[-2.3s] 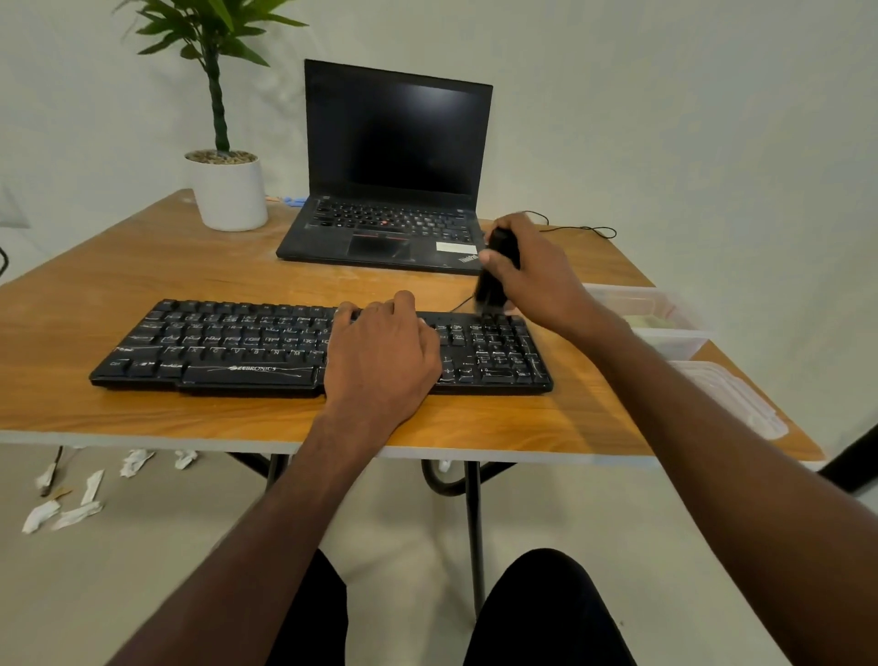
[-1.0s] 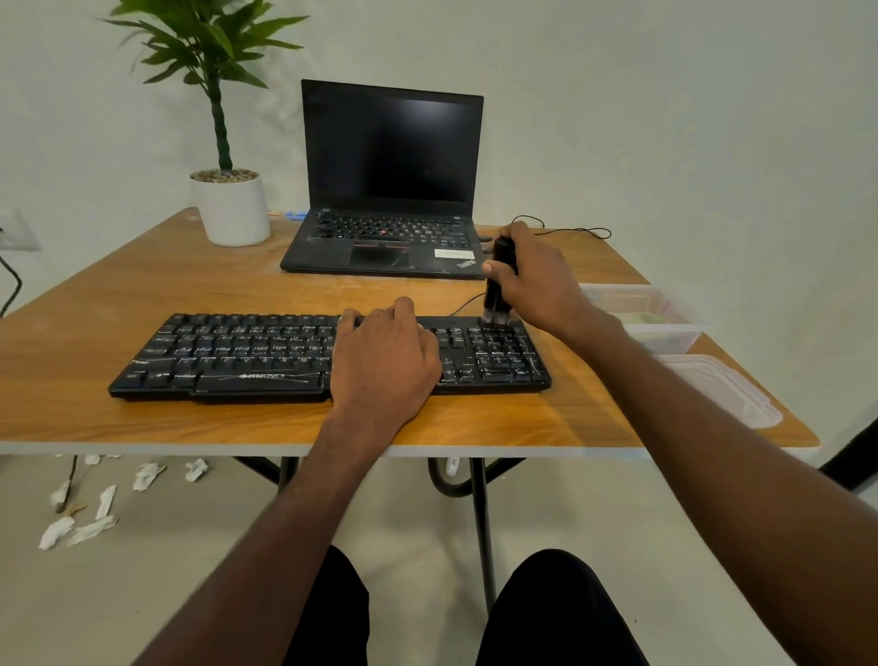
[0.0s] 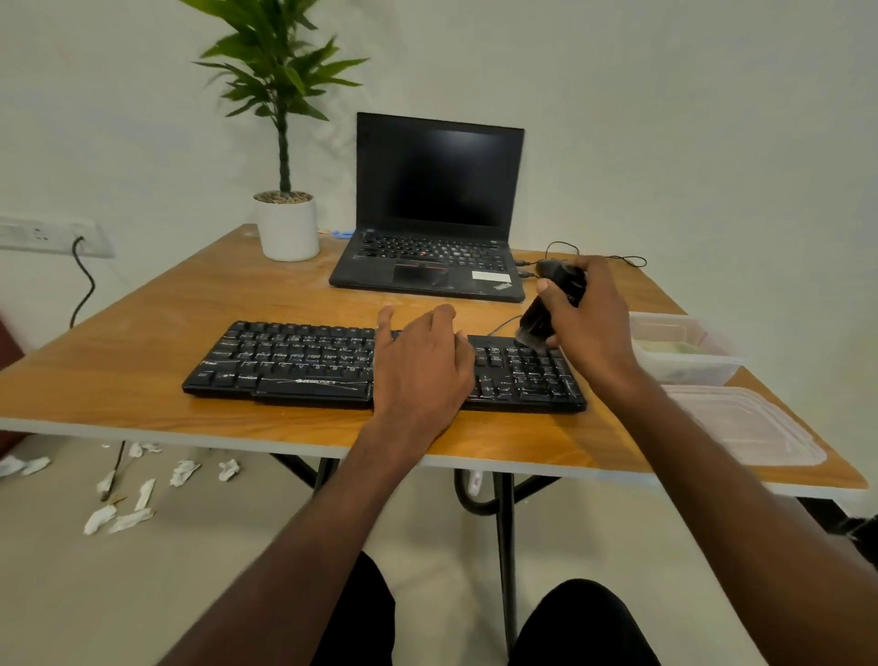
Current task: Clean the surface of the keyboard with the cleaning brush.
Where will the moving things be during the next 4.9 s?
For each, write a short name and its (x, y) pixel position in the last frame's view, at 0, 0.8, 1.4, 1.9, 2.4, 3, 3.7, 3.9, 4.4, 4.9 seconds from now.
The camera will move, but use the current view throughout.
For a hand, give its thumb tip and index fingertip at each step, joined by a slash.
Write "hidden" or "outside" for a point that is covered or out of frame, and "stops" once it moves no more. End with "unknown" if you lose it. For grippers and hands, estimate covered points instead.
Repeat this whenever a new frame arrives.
black cleaning brush: (550, 305) (306, 282) (252, 288) (228, 285) (227, 286) (218, 296) (236, 285) (263, 291) (260, 291) (271, 289)
left hand: (463, 331)/(452, 318) (237, 396)/(238, 304) (243, 402)/(230, 291) (241, 398)/(232, 293) (248, 398)/(239, 298) (249, 396)/(242, 304) (247, 399)/(237, 299) (245, 399)/(235, 300) (243, 400)/(237, 301) (243, 400)/(241, 305)
right hand: (547, 279)/(566, 262) (287, 269)/(308, 235) (224, 291)/(229, 247) (205, 295)/(203, 253) (207, 298)/(202, 261) (198, 305)/(191, 266) (214, 288)/(221, 251) (226, 289)/(227, 253) (238, 304)/(235, 268) (247, 296)/(243, 258)

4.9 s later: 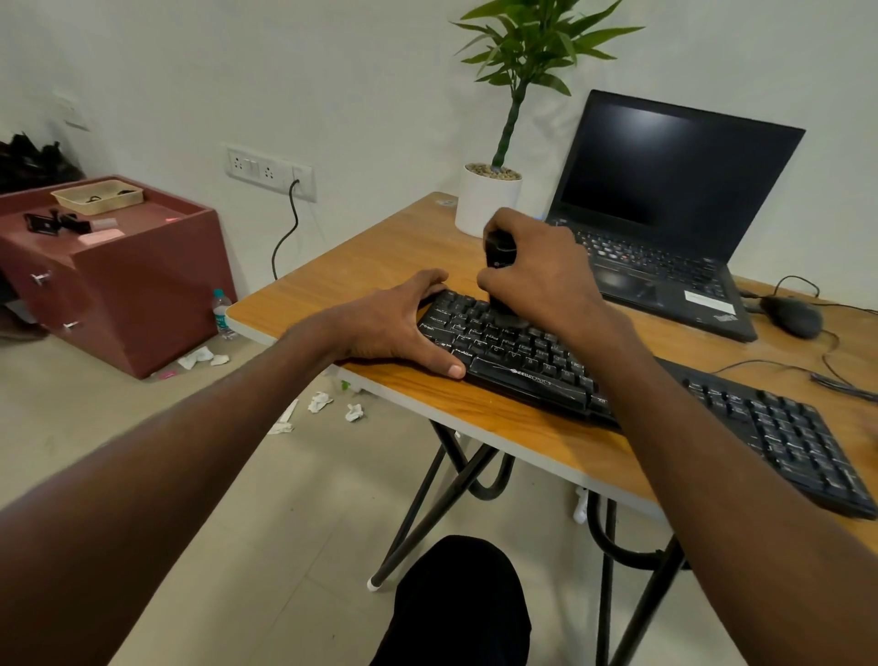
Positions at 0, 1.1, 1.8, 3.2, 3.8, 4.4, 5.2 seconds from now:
black cleaning brush: (502, 269) (507, 276) (566, 292) (615, 303) (638, 309) (666, 323) (695, 333)
left hand: (458, 377)/(456, 277) (459, 379)/(456, 278) (458, 378)/(455, 279) (461, 379)/(457, 281) (463, 378)/(457, 278) (565, 339)/(525, 306) (546, 333)/(520, 315)
right hand: (479, 271)/(483, 232) (483, 271)/(493, 241) (539, 287)/(547, 255) (595, 297)/(607, 271) (617, 293)/(629, 263) (635, 328)/(639, 296) (664, 310)/(678, 288)

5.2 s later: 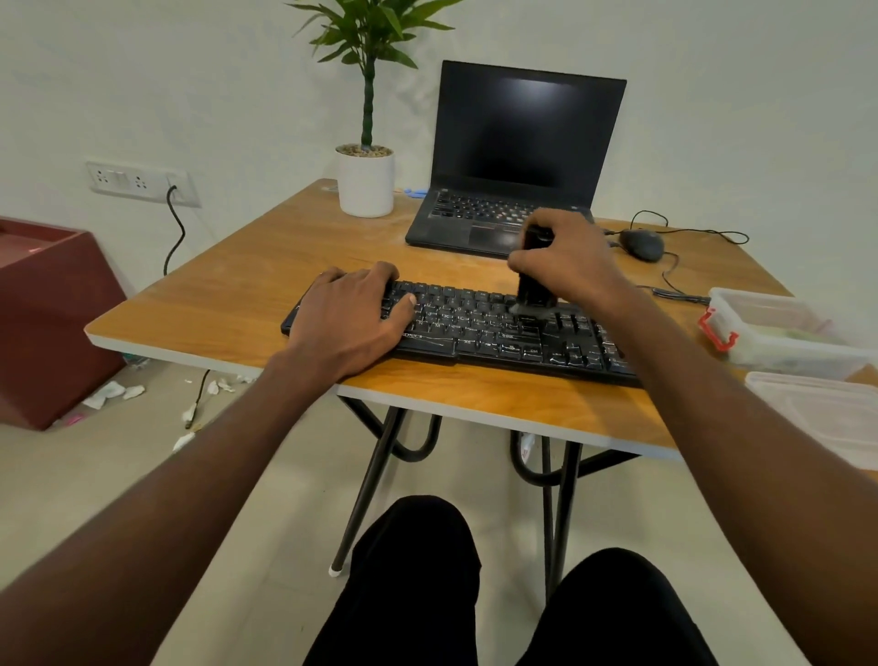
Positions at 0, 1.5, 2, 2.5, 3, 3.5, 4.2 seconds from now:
black cleaning brush: (536, 269) (580, 282) (590, 279) (592, 274) (582, 276) (604, 278) (642, 281)
left hand: (410, 292)/(393, 281) (530, 290)/(500, 274) (526, 294)/(498, 294) stops
right hand: (507, 254)/(518, 233) (569, 262)/(578, 242) (574, 272)/(581, 246) (583, 255)/(596, 234) (558, 263)/(568, 234) (597, 262)/(605, 238) (626, 265)/(640, 241)

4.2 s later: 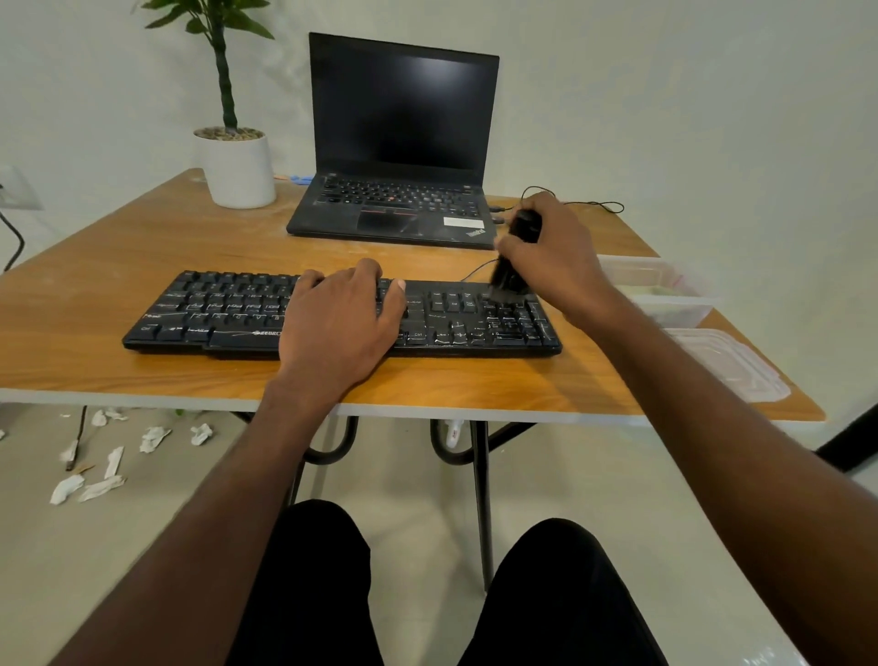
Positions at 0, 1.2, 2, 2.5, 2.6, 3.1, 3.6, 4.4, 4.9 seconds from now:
black cleaning brush: (516, 253) (508, 254) (517, 258) (499, 238) (500, 231) (396, 232) (207, 232) (178, 240) (169, 245)
left hand: (398, 277)/(378, 282) (391, 279)/(377, 285) (384, 281)/(375, 286) (383, 286)/(377, 274) (375, 279)/(372, 260) (199, 311)/(195, 248) (199, 370)/(195, 243) (200, 362)/(186, 241) (200, 357)/(187, 243)
right hand: (499, 239)/(509, 214) (493, 249)/(503, 217) (506, 254)/(512, 225) (513, 205)/(515, 214) (514, 207)/(512, 217) (384, 212)/(423, 188) (183, 217)/(177, 167) (144, 246)/(126, 206) (148, 262)/(120, 219)

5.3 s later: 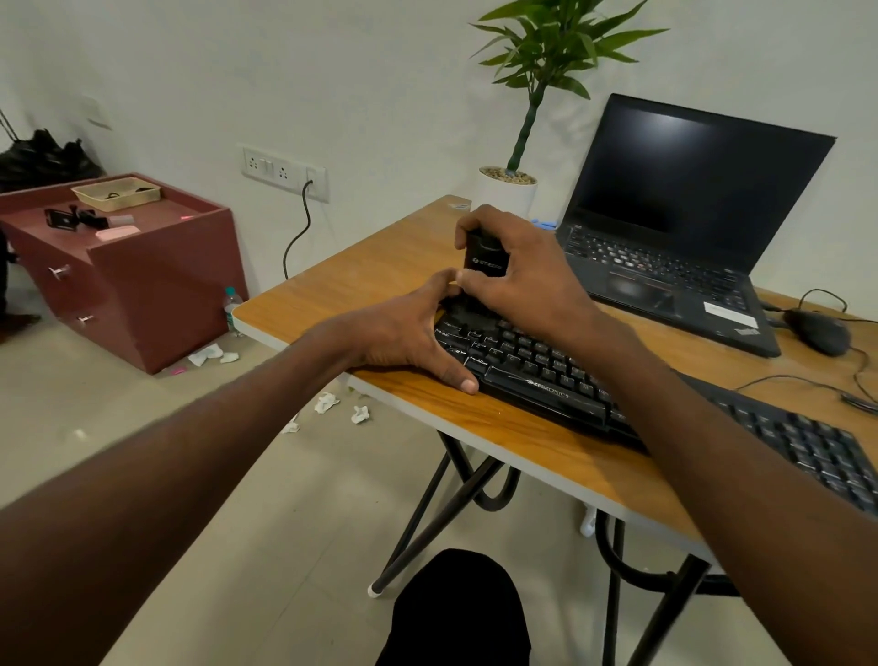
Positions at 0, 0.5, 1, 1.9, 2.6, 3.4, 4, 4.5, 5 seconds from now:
black cleaning brush: (483, 272) (491, 281) (507, 286) (554, 297) (592, 318) (626, 326) (649, 339) (694, 338) (694, 354)
left hand: (470, 389)/(473, 279) (473, 393)/(477, 274) (468, 390)/(470, 275) (469, 390)/(471, 279) (466, 387)/(469, 281) (471, 392)/(475, 282) (472, 394)/(474, 285) (492, 350)/(470, 278) (577, 340)/(558, 320)
right hand: (460, 276)/(459, 244) (470, 270)/(476, 250) (488, 293)/(486, 264) (542, 287)/(546, 267) (565, 312)/(563, 294) (610, 307)/(613, 291) (625, 333)/(626, 318) (669, 331)/(678, 298) (664, 352)/(667, 321)

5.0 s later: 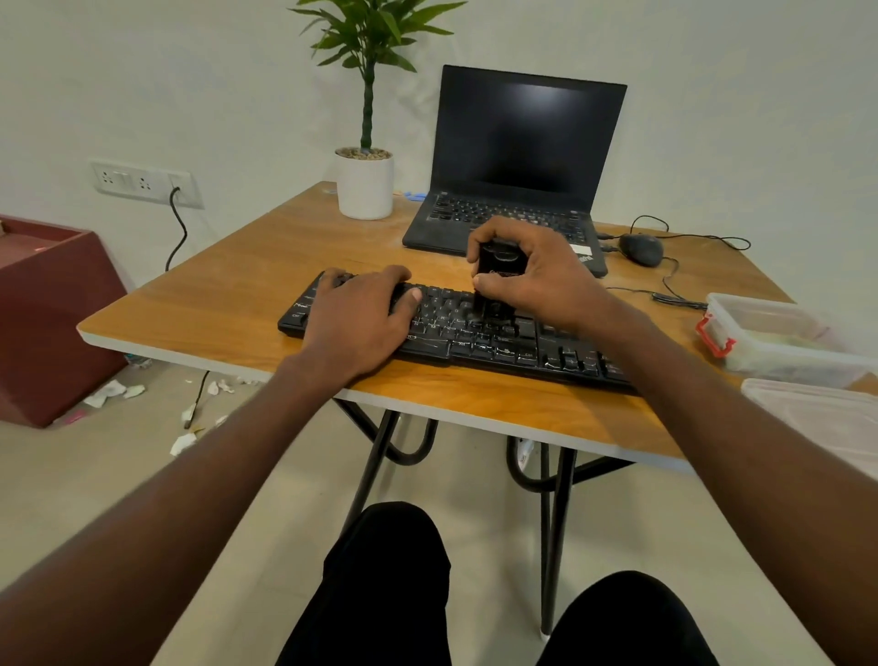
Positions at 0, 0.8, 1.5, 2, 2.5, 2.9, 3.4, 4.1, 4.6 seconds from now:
black cleaning brush: (499, 277) (539, 282) (556, 288) (525, 288) (542, 284) (596, 289) (575, 292) (648, 299) (645, 294)
left hand: (419, 287)/(409, 275) (404, 286)/(406, 278) (402, 288)/(408, 282) (399, 289)/(406, 282) (399, 291)/(405, 283) (399, 290)/(406, 284) (524, 318)/(506, 309) (522, 318)/(504, 308) (550, 327)/(526, 314)
right hand: (477, 281)/(474, 254) (520, 275)/(522, 253) (521, 274)/(524, 251) (501, 271)/(503, 248) (522, 273)/(525, 254) (566, 275)/(572, 258) (550, 277)/(553, 249) (622, 296)/(680, 255) (613, 297)/(676, 246)

